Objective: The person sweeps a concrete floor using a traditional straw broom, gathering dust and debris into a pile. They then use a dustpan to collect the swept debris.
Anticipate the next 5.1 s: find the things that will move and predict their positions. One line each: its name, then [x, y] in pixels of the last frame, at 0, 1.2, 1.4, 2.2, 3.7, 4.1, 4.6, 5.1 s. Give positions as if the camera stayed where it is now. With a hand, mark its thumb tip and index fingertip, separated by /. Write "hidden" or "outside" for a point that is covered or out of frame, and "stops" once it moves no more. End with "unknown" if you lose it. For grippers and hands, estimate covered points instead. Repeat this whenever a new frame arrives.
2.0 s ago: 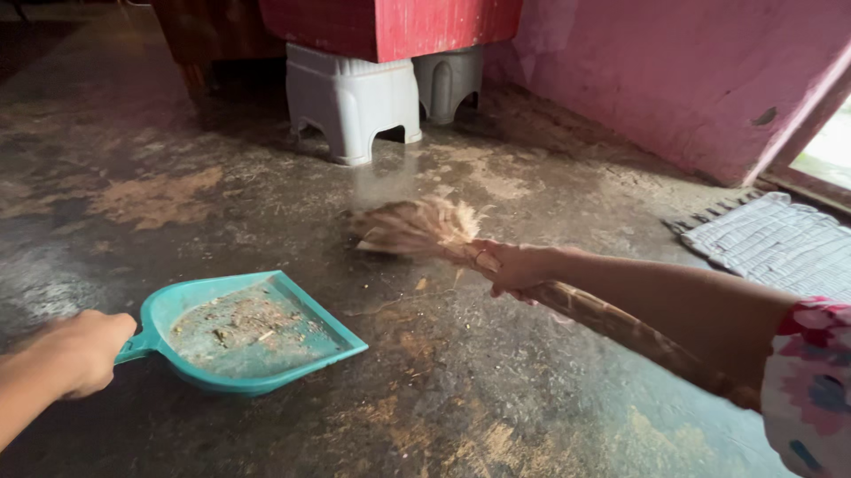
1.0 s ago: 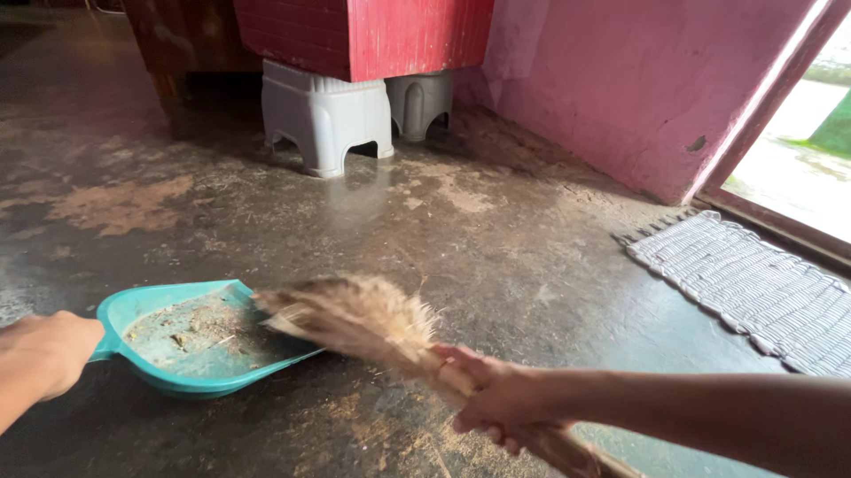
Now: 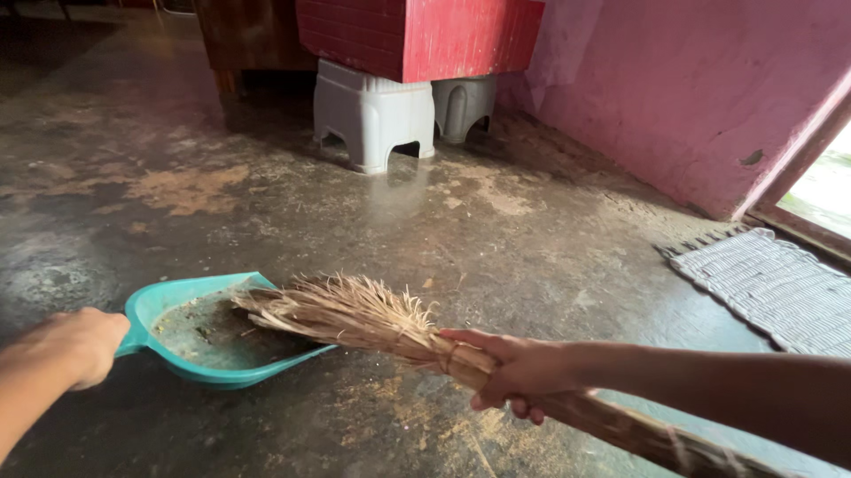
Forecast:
teal plastic dustpan: [217, 331] [348, 214] [356, 211] [350, 207] [348, 203] [334, 201] [279, 258] [267, 320]
straw broom: [445, 355] [450, 365] [489, 326] [375, 311] [290, 355] [398, 289] [512, 264] [502, 280]
left hand: [76, 362]/[103, 349] [277, 270]/[275, 268] [284, 265]/[281, 262] [267, 260]/[266, 254] [272, 258]/[271, 254] [252, 256]/[253, 251] [162, 303]/[175, 295] [131, 341]/[157, 327]
right hand: [477, 407]/[446, 331] [513, 412]/[485, 373] [516, 360]/[498, 323] [393, 349]/[390, 344] [345, 390]/[307, 365] [414, 310]/[393, 292] [517, 274]/[509, 267] [496, 311]/[496, 270]

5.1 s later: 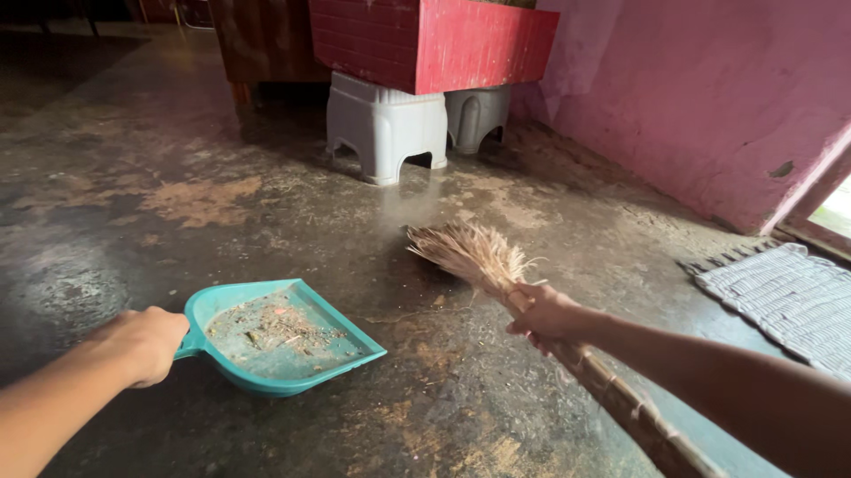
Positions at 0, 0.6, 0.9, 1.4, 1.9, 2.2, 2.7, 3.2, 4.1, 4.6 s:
teal plastic dustpan: [275, 337] [272, 343] [268, 348] [263, 348] [260, 354] [240, 361] [261, 366] [214, 368] [23, 426] [87, 427]
straw broom: [516, 297] [452, 334] [533, 319] [427, 374] [531, 373] [396, 412] [523, 320] [405, 347] [291, 364] [452, 300]
left hand: [137, 360]/[164, 345] [134, 378]/[162, 362] [140, 373]/[155, 371] [143, 368]/[151, 367] [124, 374]/[137, 359] [127, 381]/[142, 367] [118, 409]/[140, 390] [58, 418]/[82, 406] outside outside
right hand: [511, 331]/[510, 287] [497, 385]/[474, 321] [543, 363]/[540, 314] [486, 451]/[464, 374] [555, 415]/[563, 387] [445, 453]/[437, 413] [510, 350]/[518, 311] [452, 401]/[421, 331] [334, 389]/[307, 341] [458, 329]/[455, 299]

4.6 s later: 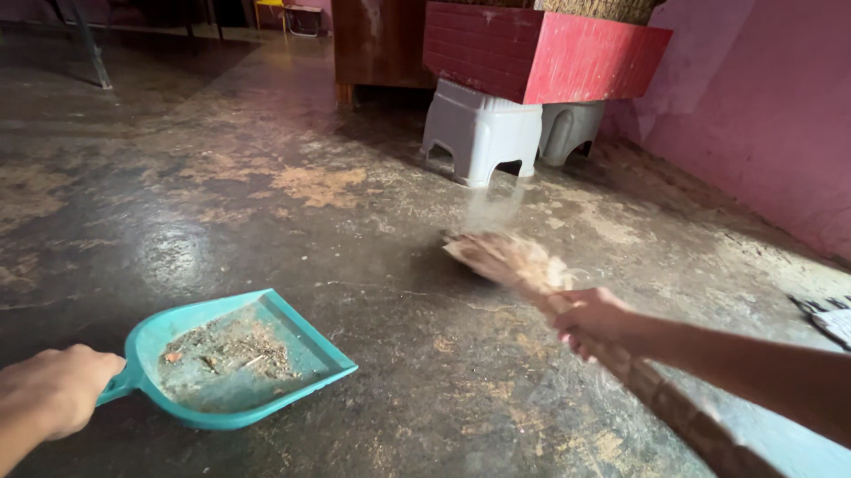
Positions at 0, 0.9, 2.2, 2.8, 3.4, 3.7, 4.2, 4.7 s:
teal plastic dustpan: [229, 358] [253, 347] [447, 179] [511, 205] [541, 221] [526, 228] [548, 236] [558, 242]
straw broom: [548, 299] [578, 339] [391, 392] [652, 321] [410, 365] [557, 332] outside [691, 370]
left hand: [85, 387]/[110, 377] [115, 352]/[119, 340] [364, 241]/[363, 224] [430, 237]/[422, 223] [460, 251]/[462, 232] [436, 253]/[443, 238] [451, 277]/[452, 263] [465, 269]/[469, 256]
right hand: [555, 326]/[548, 299] [602, 386]/[595, 347] [477, 453]/[458, 431] [674, 351]/[639, 317] [469, 417]/[437, 384] [576, 362]/[547, 329] outside [748, 429]/[719, 388]

